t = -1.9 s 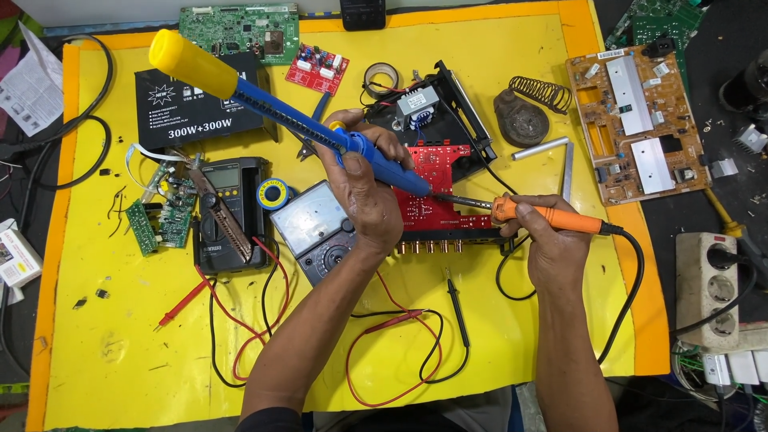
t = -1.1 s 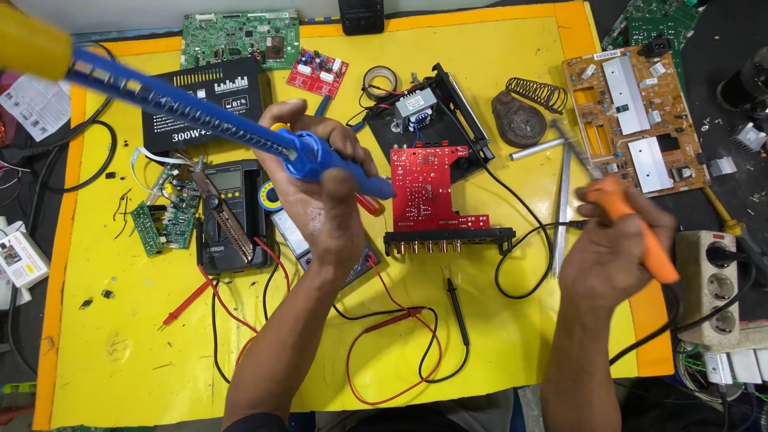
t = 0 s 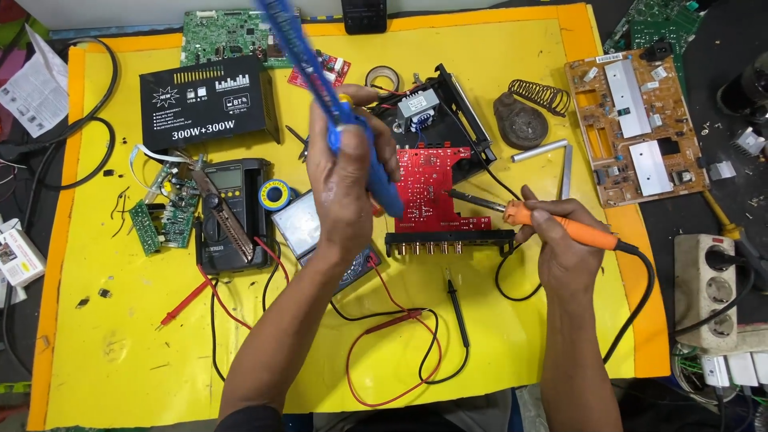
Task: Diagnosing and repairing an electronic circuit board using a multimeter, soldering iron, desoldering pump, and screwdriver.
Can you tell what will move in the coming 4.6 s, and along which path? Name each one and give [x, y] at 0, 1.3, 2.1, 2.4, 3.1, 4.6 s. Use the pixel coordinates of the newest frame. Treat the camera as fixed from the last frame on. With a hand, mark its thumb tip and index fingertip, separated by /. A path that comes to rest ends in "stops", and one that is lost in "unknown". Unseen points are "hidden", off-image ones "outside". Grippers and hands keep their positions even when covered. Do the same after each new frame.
blue and yellow desoldering pump: [342, 126] [348, 139] [353, 147] [414, 195] [410, 242] [345, 143]
orange-handled soldering iron: [530, 216] [515, 216] [524, 217] [716, 196] [632, 196] [513, 213]
left hand: [364, 144]/[375, 108] [352, 157]/[366, 115] [356, 166]/[365, 121] [424, 225]/[406, 191] [393, 255]/[401, 241] [355, 155]/[360, 115]
right hand: [539, 212]/[538, 211] [518, 214]/[516, 211] [536, 210]/[533, 205] [727, 248]/[726, 202] [643, 208]/[636, 194] [518, 209]/[517, 206]

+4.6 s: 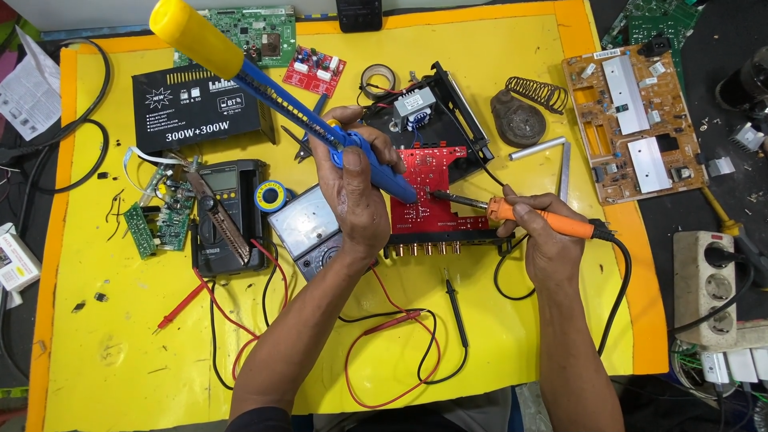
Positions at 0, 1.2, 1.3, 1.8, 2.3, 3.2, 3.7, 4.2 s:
blue and yellow desoldering pump: [340, 144] [290, 135] [347, 155] [365, 164] [353, 209] [379, 293] [395, 259] [340, 249]
orange-handled soldering iron: [511, 212] [544, 213] [514, 214] [537, 201] [484, 242] [557, 193] [491, 195] [523, 228]
red circuit board with black connector panel: [430, 200] [430, 200] [430, 200] [424, 218] [429, 235] [442, 212] [434, 212] [427, 214]
left hand: [350, 156]/[354, 116] [338, 138]/[312, 115] [368, 173]/[351, 150] [395, 189]/[381, 169] [398, 222]/[373, 222] [414, 288]/[397, 251] [424, 271]/[409, 237] [381, 245]/[371, 222]
right hand: [516, 208]/[514, 205] [514, 242]/[536, 212] [481, 248]/[504, 214] [496, 231]/[522, 198] [425, 284]/[479, 239] [507, 213]/[541, 189] [463, 229]/[478, 195] [498, 257]/[516, 234]

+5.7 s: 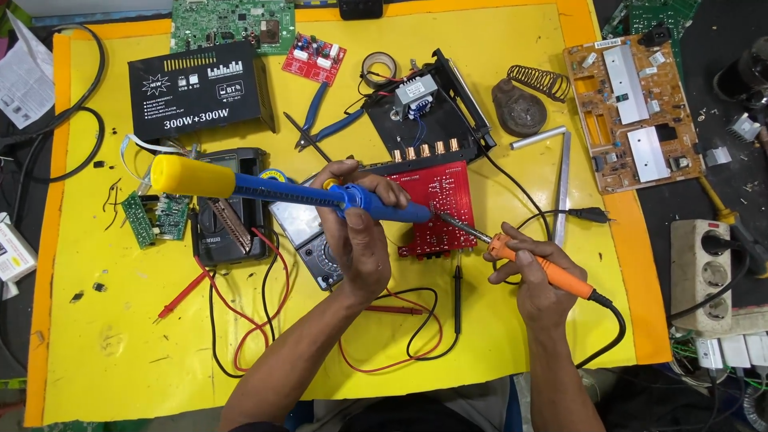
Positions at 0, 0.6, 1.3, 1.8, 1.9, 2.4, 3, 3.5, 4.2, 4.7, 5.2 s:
blue and yellow desoldering pump: [338, 198] [326, 212] [342, 218] [421, 301] [434, 309] [433, 302] [312, 190] [324, 202] [337, 213] [326, 236] [432, 315]
orange-handled soldering iron: [508, 250] [502, 253] [503, 253] [572, 241] [519, 255] [519, 253] [508, 248] [502, 250] [506, 244] [631, 240] [468, 270]
left hand: [347, 213]/[349, 164] [326, 233]/[330, 179] [360, 232]/[354, 184] [415, 318]/[419, 274] [425, 318]/[433, 282] [424, 315]/[428, 298] [315, 196]/[330, 157] [334, 215]/[338, 169] [354, 226]/[352, 176] [395, 247]/[354, 191] [446, 323]/[447, 318]
right hand: [520, 251]/[511, 247] [510, 254]/[501, 252] [510, 254]/[502, 251] [603, 298]/[586, 254] [549, 307]/[528, 265] [550, 293]/[541, 255] [519, 246]/[518, 244] [506, 249]/[505, 249] [509, 244]/[508, 240] [648, 282]/[645, 249] [492, 315]/[482, 275]

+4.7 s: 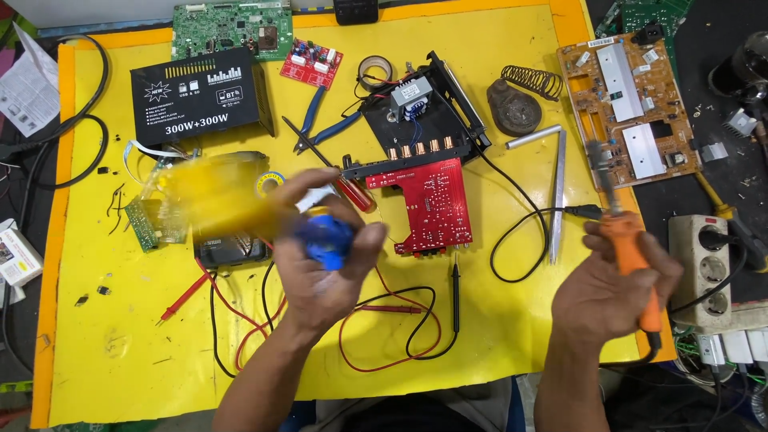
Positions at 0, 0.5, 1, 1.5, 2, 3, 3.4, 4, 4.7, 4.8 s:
blue and yellow desoldering pump: [322, 234] [428, 312] [394, 233] [325, 193] [323, 200] [341, 206] [412, 273] [411, 277] [331, 193] [332, 195]
orange-handled soldering iron: [623, 234] [462, 266] [534, 238] [503, 241] [505, 233] [505, 233] [637, 224] [585, 230] [500, 237] [501, 238]
left hand: [389, 244]/[348, 190] [444, 320]/[445, 315] [411, 261]/[400, 225] [339, 202]/[337, 159] [333, 212]/[333, 166] [359, 214]/[355, 173] [418, 293]/[414, 246] [409, 302]/[411, 272] [344, 210]/[342, 160] [341, 210]/[341, 162]
right hand: [640, 274]/[637, 242] [486, 310]/[476, 271] [547, 250]/[547, 238] [515, 241]/[510, 234] [512, 233]/[507, 228] [512, 233]/[511, 223] [660, 303]/[649, 229] [588, 251]/[588, 231] [508, 238]/[505, 231] [507, 237]/[503, 231]

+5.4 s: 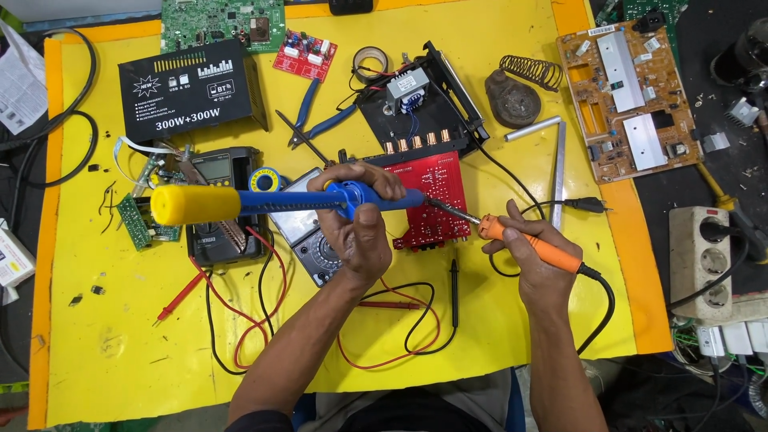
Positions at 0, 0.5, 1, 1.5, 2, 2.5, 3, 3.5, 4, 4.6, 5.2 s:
blue and yellow desoldering pump: [336, 199] [413, 281] [431, 295] [312, 180] [322, 193] [327, 197] [321, 224] [439, 303] [309, 171] [322, 184] [324, 201]
orange-handled soldering iron: [499, 230] [653, 238] [537, 243] [499, 232] [501, 228] [502, 226] [639, 235] [489, 270] [509, 228] [502, 222] [519, 226]
left hand: [362, 212]/[354, 167] [411, 300]/[412, 246] [426, 309]/[428, 284] [343, 180]/[336, 153] [335, 207]/[334, 158] [339, 215]/[339, 164] [393, 245]/[346, 170] [452, 316]/[453, 296] [345, 180]/[335, 147] [342, 189]/[338, 157] [353, 220]/[337, 161]
right hand: [506, 230]/[502, 223] [661, 313]/[649, 246] [559, 277]/[557, 241] [511, 234]/[505, 224] [506, 230]/[506, 220] [505, 227]/[508, 218] [647, 285]/[659, 238] [516, 327]/[508, 270] [520, 228]/[516, 222] [510, 222]/[507, 217] [542, 228]/[535, 215]

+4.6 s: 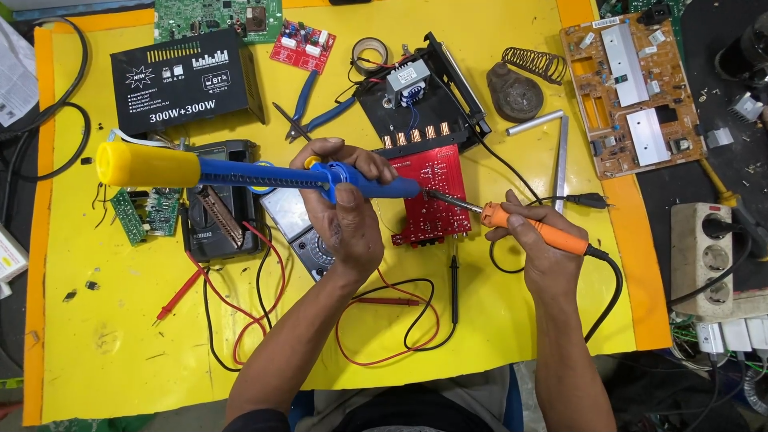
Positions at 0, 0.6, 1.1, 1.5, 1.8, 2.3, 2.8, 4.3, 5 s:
blue and yellow desoldering pump: [320, 179] [322, 196] [432, 292] [382, 206] [308, 151] [316, 163] [323, 170] [431, 303] [299, 169]
orange-handled soldering iron: [503, 218] [521, 222] [491, 253] [532, 222] [501, 226] [499, 226] [501, 222] [492, 249] [503, 217]
left hand: [341, 184]/[337, 151] [352, 216]/[336, 156] [440, 301]/[447, 282] [403, 235]/[394, 213] [335, 147]/[329, 123] [336, 175]/[332, 130] [341, 180]/[334, 134] [461, 314]/[466, 278] [311, 179]/[315, 135]
right hand: [511, 219]/[508, 213] [544, 224]/[536, 211] [520, 308]/[507, 251] [552, 228]/[548, 218] [513, 230]/[508, 218] [511, 228]/[506, 219] [506, 221]/[506, 215] [510, 293]/[508, 240] [510, 217]/[509, 209]

